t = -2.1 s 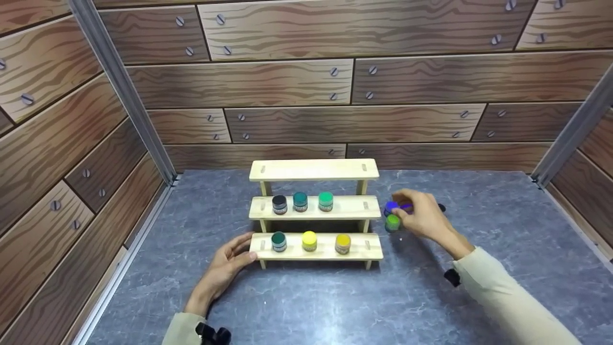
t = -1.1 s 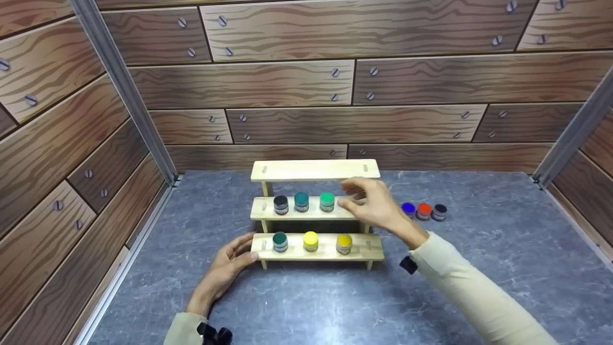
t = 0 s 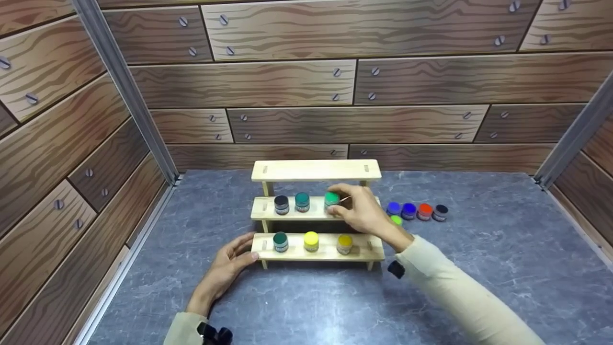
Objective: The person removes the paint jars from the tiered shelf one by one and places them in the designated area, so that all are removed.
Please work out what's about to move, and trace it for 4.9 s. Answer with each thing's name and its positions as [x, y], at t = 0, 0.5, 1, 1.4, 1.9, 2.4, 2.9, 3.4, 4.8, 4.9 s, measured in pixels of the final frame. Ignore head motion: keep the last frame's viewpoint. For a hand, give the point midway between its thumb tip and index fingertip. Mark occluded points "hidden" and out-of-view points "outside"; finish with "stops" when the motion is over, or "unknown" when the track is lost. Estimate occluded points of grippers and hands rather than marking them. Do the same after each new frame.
emerald green paint jar: [331, 201] [357, 196] [382, 195] [398, 199] [408, 209] [411, 217] [411, 224] stops
right hand: [335, 205] [362, 199] [385, 197] [400, 201] [410, 211] [415, 219] [413, 226] [415, 222] [344, 198] [338, 199]

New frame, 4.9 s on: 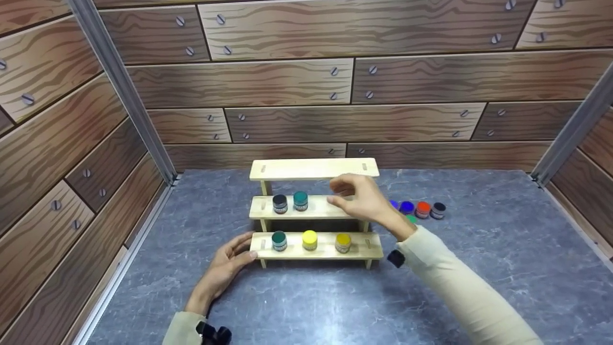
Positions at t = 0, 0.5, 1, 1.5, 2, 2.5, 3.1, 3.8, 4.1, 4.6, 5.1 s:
dark teal paint jar: [301, 200] [300, 200] [300, 200] [307, 199] [330, 196] [354, 193] [384, 190] [414, 202] [420, 207] [430, 215] [427, 222]
right hand: [337, 197] [311, 203] [304, 204] [311, 203] [334, 200] [356, 198] [385, 194] [415, 207] [423, 211] [431, 218] [429, 224]

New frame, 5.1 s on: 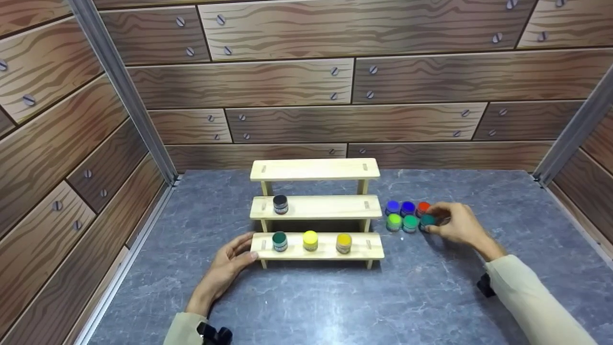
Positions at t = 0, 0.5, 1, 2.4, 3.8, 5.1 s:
black paint jar: [281, 204] [281, 204] [281, 204] [281, 204] [280, 202] [311, 194]
right hand: [430, 224] [431, 224] [422, 209] [341, 197] [288, 205] [318, 199]

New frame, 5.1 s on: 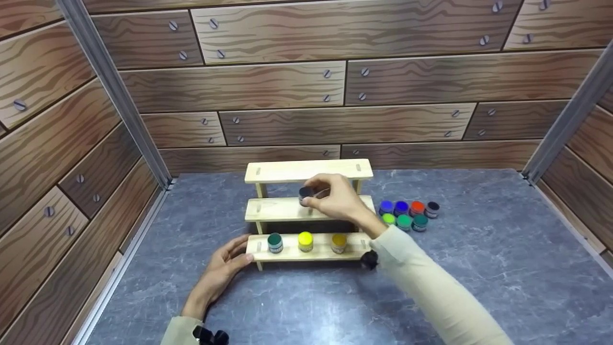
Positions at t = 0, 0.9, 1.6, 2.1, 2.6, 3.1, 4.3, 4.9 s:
black paint jar: [306, 196] [367, 185] [398, 187] [418, 191] [429, 200] [436, 208] [437, 222] [436, 223]
right hand: [312, 200] [370, 189] [402, 190] [422, 194] [432, 202] [438, 208] [442, 222] [436, 205]

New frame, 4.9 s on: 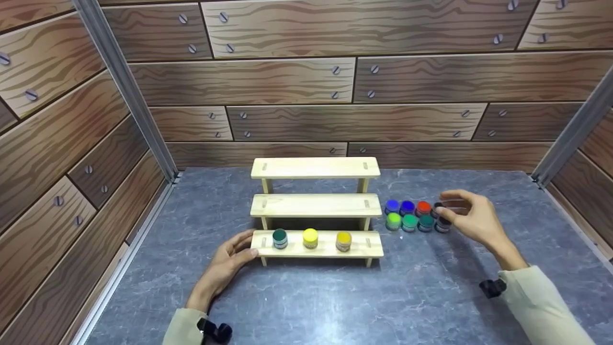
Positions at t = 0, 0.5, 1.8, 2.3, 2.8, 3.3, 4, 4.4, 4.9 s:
ochre yellow paint jar: [343, 241] [343, 241] [344, 240] [346, 240] [360, 231] [379, 225] [401, 230] [400, 236] [401, 239]
right hand: [443, 206] [407, 209] [351, 241] [351, 241] [366, 233] [385, 226] [406, 231] [407, 235] [410, 237]

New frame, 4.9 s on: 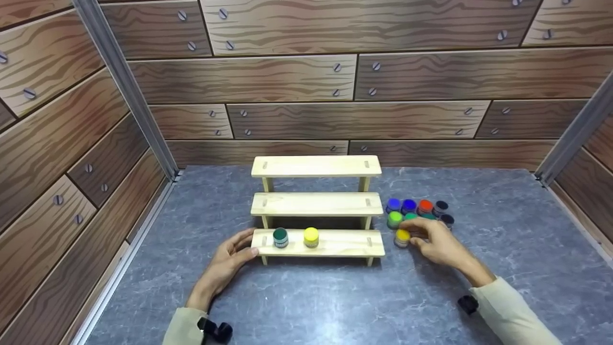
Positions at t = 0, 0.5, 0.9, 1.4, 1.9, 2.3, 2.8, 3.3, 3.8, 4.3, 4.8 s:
bright yellow paint jar: [311, 237] [311, 237] [311, 237] [311, 237] [311, 237] [311, 237] [310, 237] [322, 233] [350, 224] [372, 220] [400, 217]
right hand: [411, 236] [399, 224] [381, 223] [374, 225] [343, 236] [324, 241] [317, 240] [329, 236] [355, 228] [378, 224] [405, 218]

